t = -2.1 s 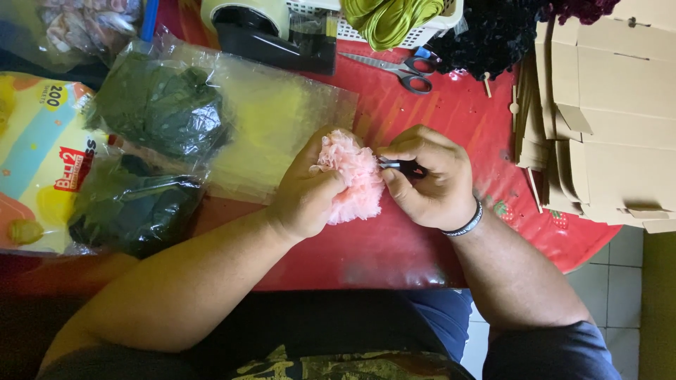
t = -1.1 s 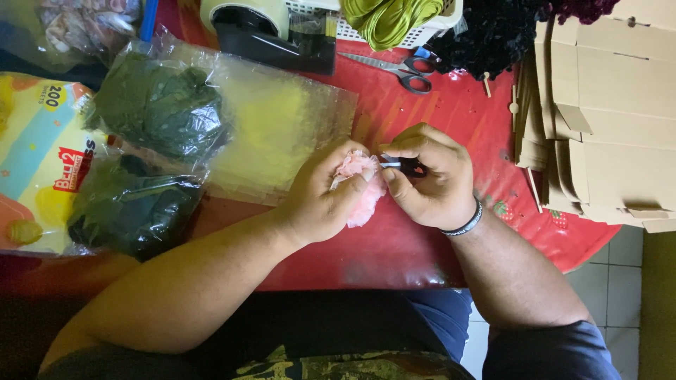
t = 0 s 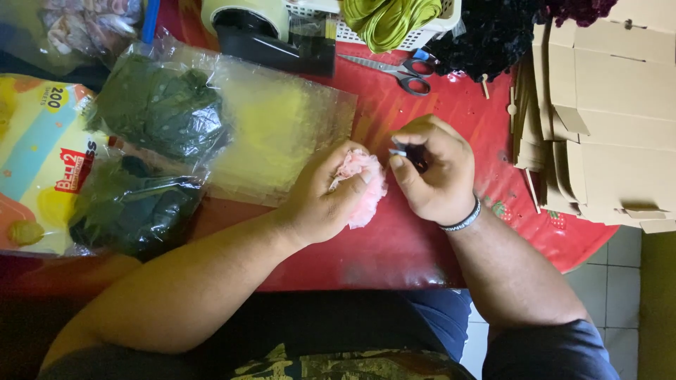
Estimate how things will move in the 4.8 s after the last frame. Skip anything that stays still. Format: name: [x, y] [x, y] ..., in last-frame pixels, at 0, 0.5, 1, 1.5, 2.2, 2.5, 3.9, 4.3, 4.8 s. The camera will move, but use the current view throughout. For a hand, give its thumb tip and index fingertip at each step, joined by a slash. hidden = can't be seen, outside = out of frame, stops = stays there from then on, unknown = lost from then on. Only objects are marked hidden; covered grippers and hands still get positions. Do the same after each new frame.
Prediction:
fluffy pink scrunchie: [362, 187] [357, 180] [356, 182] [354, 180] [353, 181] [353, 180] [386, 171] [392, 155] [412, 210]
black thread snips: [410, 154] [404, 162] [398, 168] [395, 176] [393, 180] [393, 180] [423, 115] stops
clear plastic bag: hidden hidden hidden hidden hidden hidden hidden [355, 146] [378, 147]
left hand: [367, 172]/[370, 166] [360, 158]/[359, 135] [356, 150]/[359, 146] [343, 146]/[345, 159] [343, 147]/[345, 153] [346, 145]/[350, 149] [369, 192]/[375, 146] [337, 171]/[339, 155] [343, 154]/[334, 123]
right hand: [392, 153]/[395, 143] [381, 166]/[387, 153] [376, 171]/[377, 158] [379, 181]/[378, 169] [376, 183]/[373, 172] [379, 177]/[375, 174] [395, 153]/[396, 138] [412, 144]/[408, 135] [410, 162]/[397, 149]

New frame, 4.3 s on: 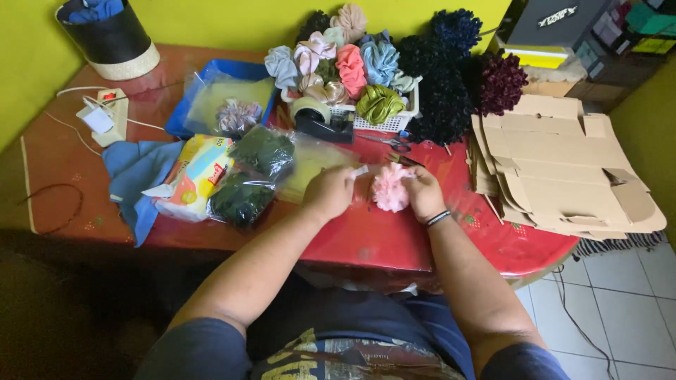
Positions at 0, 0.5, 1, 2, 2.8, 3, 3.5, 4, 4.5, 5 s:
fluffy pink scrunchie: [391, 187] [403, 212] [406, 202] [393, 215] [397, 206] [395, 194] [397, 199] [413, 189] [393, 205] [380, 281]
clear plastic bag: [364, 174] [373, 160] [374, 155] [377, 163] [382, 172] [378, 165] [376, 166] [381, 171] [387, 191] [381, 267]
left hand: [352, 179]/[354, 175] [351, 149]/[347, 140] [350, 139]/[347, 138] [366, 164]/[367, 165] [378, 185]/[379, 183] [373, 190]/[381, 180] [387, 192]/[395, 184] [389, 200]/[396, 191] [388, 198]/[398, 192] [372, 246]/[378, 227]
right hand: [403, 178]/[400, 174] [396, 176]/[389, 171] [419, 172]/[412, 181] [390, 189]/[397, 204] [390, 198]/[384, 194] [399, 184]/[396, 178] [403, 182]/[400, 163] [405, 194]/[406, 178] [388, 201]/[381, 203] [392, 232]/[403, 236]

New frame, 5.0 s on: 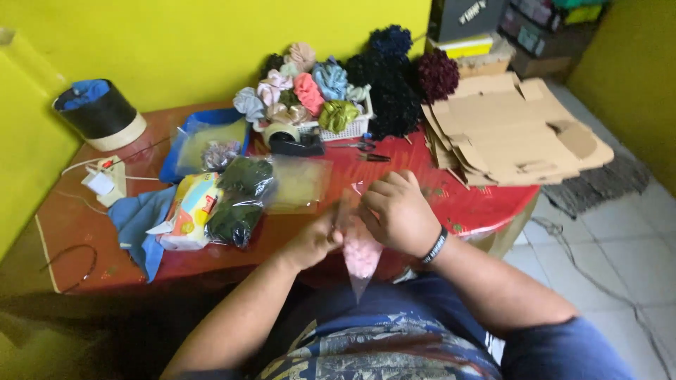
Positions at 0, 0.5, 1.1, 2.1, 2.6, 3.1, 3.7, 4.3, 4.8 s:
fluffy pink scrunchie: [360, 252] [358, 258] [360, 271] [398, 216] [400, 224] [398, 225] [375, 255] [344, 253] [350, 250]
clear plastic bag: [359, 241] [352, 249] [352, 249] [384, 204] [383, 208] [382, 208] [366, 237] [344, 236] [353, 236]
left hand: [346, 223]/[352, 211] [366, 251]/[359, 234] [337, 272]/[356, 237] unknown
right hand: [360, 208]/[370, 209] [339, 224]/[350, 217] [372, 227]/[371, 225] [414, 192]/[414, 195] [413, 196]/[413, 200] [413, 196]/[412, 199] [395, 205]/[391, 199] [368, 239]/[368, 240] [372, 226]/[380, 229]

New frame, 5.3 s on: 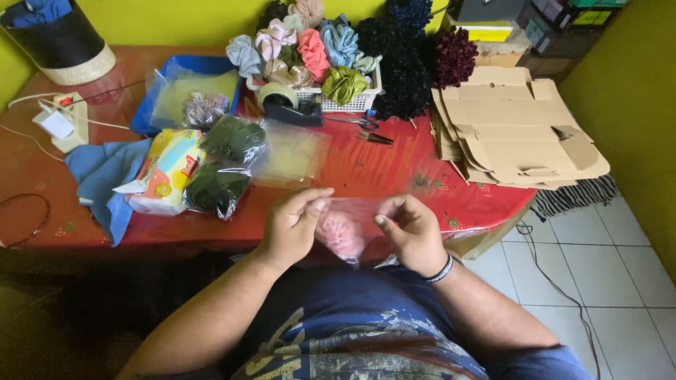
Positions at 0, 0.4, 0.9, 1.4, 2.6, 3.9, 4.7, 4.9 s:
fluffy pink scrunchie: [340, 234] [335, 241] [359, 210] [338, 185] [345, 217] [336, 266] [344, 260] [348, 264]
clear plastic bag: [349, 227] [340, 232] [355, 198] [341, 172] [344, 205] [340, 254] [336, 231] [344, 239]
left hand: [321, 200]/[331, 192] [327, 200]/[329, 201] [360, 210]/[353, 168] [336, 192]/[328, 177] [333, 220]/[332, 211] [325, 240]/[322, 235] [322, 255]/[321, 237] [328, 262]/[330, 238]
right hand: [376, 218]/[383, 212] [361, 222]/[361, 214] [393, 183]/[379, 190] [389, 145]/[384, 135] [367, 203]/[356, 201] [358, 222]/[361, 220] [424, 213]/[430, 159] [367, 246]/[353, 223]

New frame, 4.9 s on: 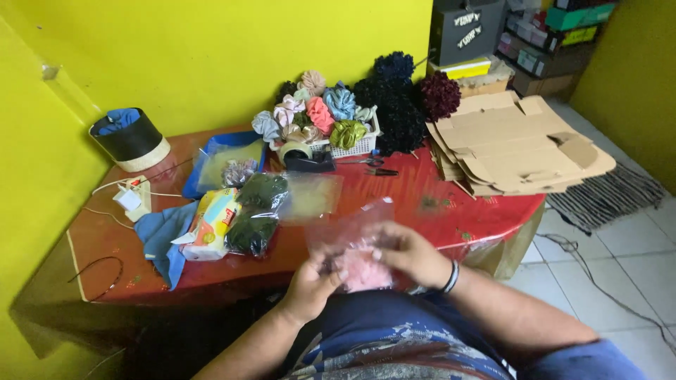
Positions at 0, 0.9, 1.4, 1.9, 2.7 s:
fluffy pink scrunchie: [360, 269] [370, 295] [364, 274] [384, 208] [311, 179]
clear plastic bag: [354, 248] [370, 290] [364, 274] [384, 206] [311, 179]
left hand: [346, 273]/[346, 254] [352, 306]/[361, 269] [354, 292]/[357, 256] [322, 249]/[322, 234] [318, 248]/[320, 239]
right hand: [374, 252]/[362, 236] [383, 277]/[370, 280] [372, 292]/[366, 267] [407, 203]/[409, 195] [333, 171]/[337, 159]

